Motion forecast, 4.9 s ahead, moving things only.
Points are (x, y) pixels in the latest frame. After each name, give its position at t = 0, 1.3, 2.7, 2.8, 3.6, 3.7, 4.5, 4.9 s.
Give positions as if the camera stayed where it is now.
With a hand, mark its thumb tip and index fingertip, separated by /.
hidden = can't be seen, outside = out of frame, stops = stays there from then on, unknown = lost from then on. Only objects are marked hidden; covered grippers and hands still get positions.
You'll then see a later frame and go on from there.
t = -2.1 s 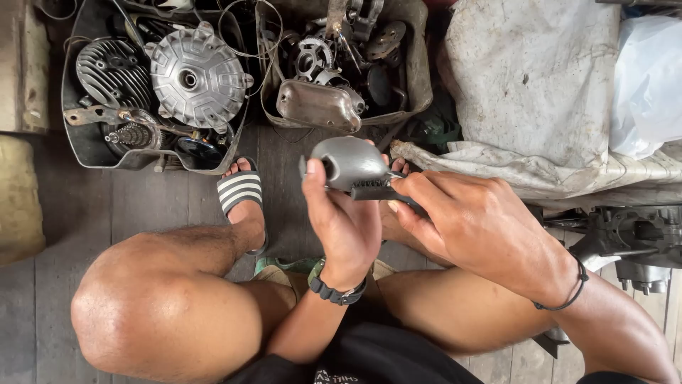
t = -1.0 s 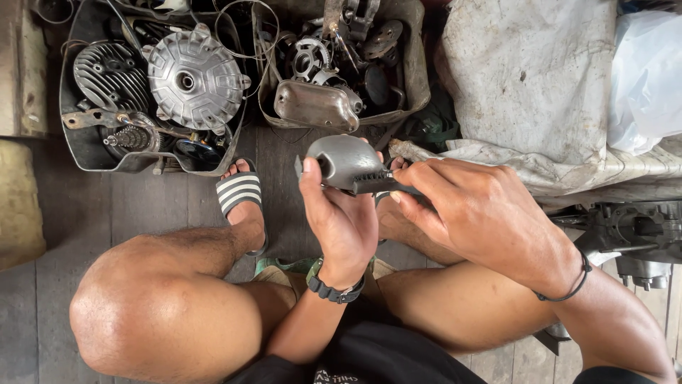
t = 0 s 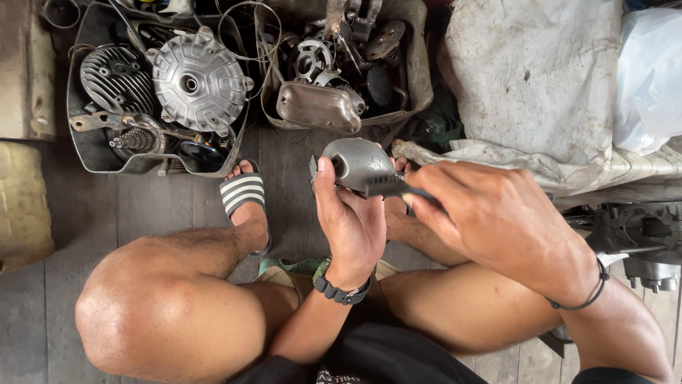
rounded gray metal engine cover: (357, 164) (357, 170) (358, 192) (358, 192) (362, 196) (363, 196) (365, 202) (360, 203)
black-handled wire brush: (413, 192) (407, 184) (390, 200) (385, 205) (388, 214) (392, 206) (391, 225) (407, 204)
left hand: (320, 166)/(354, 146) (320, 166)/(343, 150) (316, 173)/(346, 174) (317, 172)/(347, 175) (323, 174)/(353, 179) (326, 176)/(355, 180) (333, 188)/(376, 197) (336, 198)/(377, 200)
right hand: (418, 199)/(422, 180) (405, 192)/(432, 185) (404, 209)/(411, 193) (400, 226)/(406, 206) (405, 226)/(416, 208) (416, 214)/(426, 197) (410, 236)/(409, 216) (428, 210)/(428, 198)

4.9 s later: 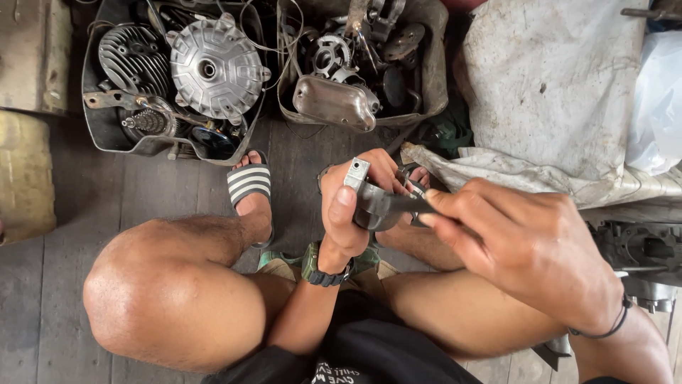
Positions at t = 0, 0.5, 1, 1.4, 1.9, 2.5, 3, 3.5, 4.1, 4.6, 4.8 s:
rounded gray metal engine cover: (375, 203) (378, 206) (375, 204) (378, 209) (382, 203) (401, 212) (403, 210) stops
black-handled wire brush: (421, 207) (426, 206) (422, 215) (429, 214) (425, 217) (492, 175) (495, 178) (493, 181) (494, 175) stops
left hand: (353, 195)/(391, 200) (358, 198)/(396, 201) (375, 214)/(393, 203) (378, 225)/(398, 205) (377, 210)/(402, 208) (372, 192)/(407, 217) (373, 197)/(406, 217) (379, 197)/(418, 207) (362, 191)/(410, 212) (349, 188)/(420, 203) (356, 188)/(424, 205)
right hand: (442, 214)/(444, 202) (444, 216)/(443, 200) (441, 225)/(442, 210) (447, 224)/(446, 205) (444, 217)/(443, 209) (422, 206)/(429, 204) (426, 207)/(440, 206) (427, 214)/(435, 206) (422, 196)/(442, 202) (415, 191)/(434, 191) (419, 196)/(436, 196)

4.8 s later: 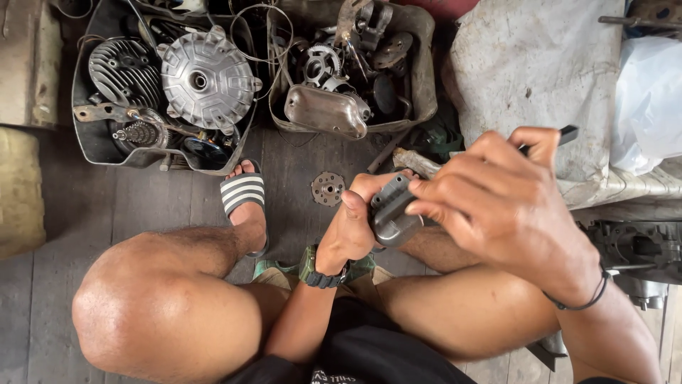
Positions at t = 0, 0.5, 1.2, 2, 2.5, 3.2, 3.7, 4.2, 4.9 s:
black-handled wire brush: (478, 173) (481, 173) (489, 173) (477, 197) (475, 199) (479, 195) (479, 191) (474, 191) (478, 178)
left hand: (343, 196)/(412, 209) (344, 197)/(409, 214) (354, 208)/(414, 199) (366, 216)/(419, 203) (367, 203)/(415, 202) (365, 204)/(415, 204) (365, 203)/(413, 205) (364, 204)/(413, 204) (373, 205)/(412, 201)
right hand: (406, 200)/(423, 200) (406, 198)/(422, 197) (427, 200)/(433, 189) (424, 217)/(425, 218) (422, 219)/(422, 217) (420, 218)/(430, 220) (420, 219)/(422, 212) (418, 212)/(416, 211) (425, 207)/(428, 197)

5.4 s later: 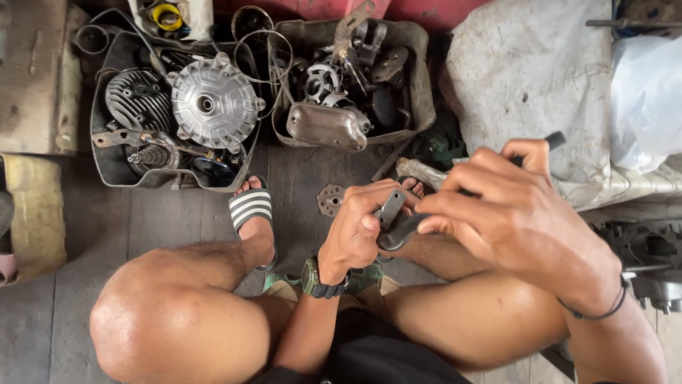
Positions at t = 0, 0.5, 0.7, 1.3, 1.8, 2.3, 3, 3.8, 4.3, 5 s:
rounded gray metal engine cover: (392, 218) (391, 221) (390, 220) (390, 222) (389, 223) (387, 222) (387, 220) (383, 219) (380, 216) (375, 213)
black-handled wire brush: (472, 191) (481, 188) (482, 187) (474, 204) (476, 200) (477, 197) (466, 212) (464, 214) (460, 217) (470, 192)
left hand: (373, 216)/(414, 214) (371, 222)/(411, 215) (372, 220)/(411, 212) (374, 228)/(413, 216) (380, 228)/(413, 215) (375, 229)/(411, 217) (372, 227)/(413, 218) (364, 219)/(411, 216) (351, 211)/(411, 215) (339, 201)/(403, 208)
right hand: (427, 224)/(427, 212) (429, 213)/(434, 208) (433, 210)/(436, 206) (427, 226)/(422, 221) (429, 220)/(423, 215) (429, 221)/(424, 217) (424, 233)/(416, 232) (417, 241)/(412, 235) (411, 244)/(409, 235) (421, 214)/(424, 212)

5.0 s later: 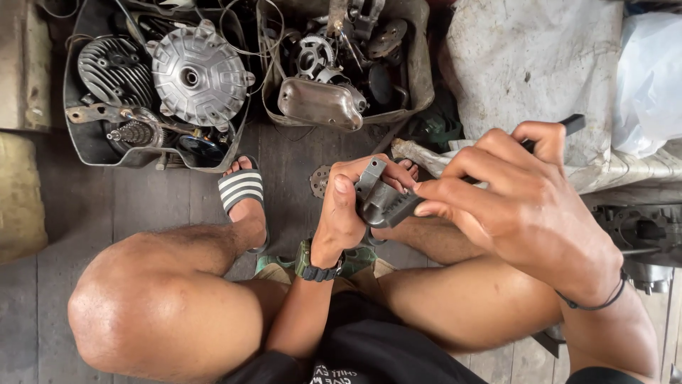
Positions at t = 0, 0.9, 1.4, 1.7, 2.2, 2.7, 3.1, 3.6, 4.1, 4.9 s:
rounded gray metal engine cover: (377, 195) (378, 195) (375, 194) (372, 192) (366, 187) (359, 185) (356, 183) (351, 182) (345, 180) (343, 178)
black-handled wire brush: (480, 174) (462, 197) (478, 175) (471, 182) (475, 167) (468, 170) (453, 188) (468, 165) (462, 160) (455, 163)
left hand: (341, 181)/(406, 190) (325, 162)/(405, 183) (317, 161)/(399, 185) (314, 156)/(394, 180) (304, 153)/(385, 173) (298, 151)/(373, 171) (295, 146)/(365, 167) (292, 146)/(356, 163) (288, 147)/(349, 162) (289, 143)/(343, 160)
right hand: (425, 196)/(429, 195) (412, 210)/(409, 206) (417, 196)/(425, 194) (409, 209)/(414, 201) (422, 191)/(425, 187) (412, 196)/(407, 189) (400, 213)/(397, 200) (413, 192)/(417, 184) (412, 190)/(414, 180) (402, 195)/(407, 184)

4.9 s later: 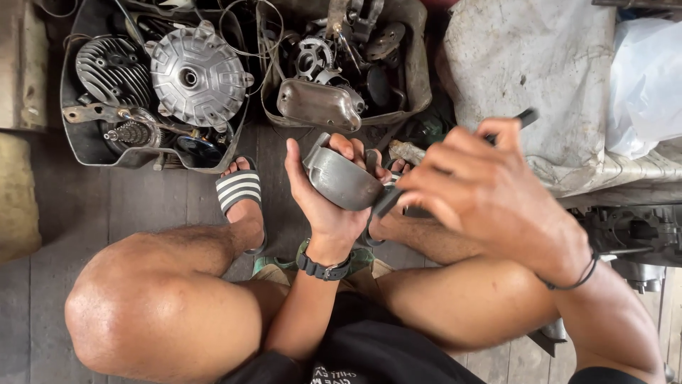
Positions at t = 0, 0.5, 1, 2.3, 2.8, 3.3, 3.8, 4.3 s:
rounded gray metal engine cover: (343, 177) (344, 177) (345, 178) (354, 180) (359, 183) (361, 184) (363, 185) (369, 188)
left hand: (289, 142)/(344, 160) (290, 142)/(346, 162) (295, 144)/(348, 165) (305, 144)/(361, 164) (307, 148)/(366, 173) (310, 149)/(371, 178) (312, 151)/(373, 178) (321, 153)/(383, 179)

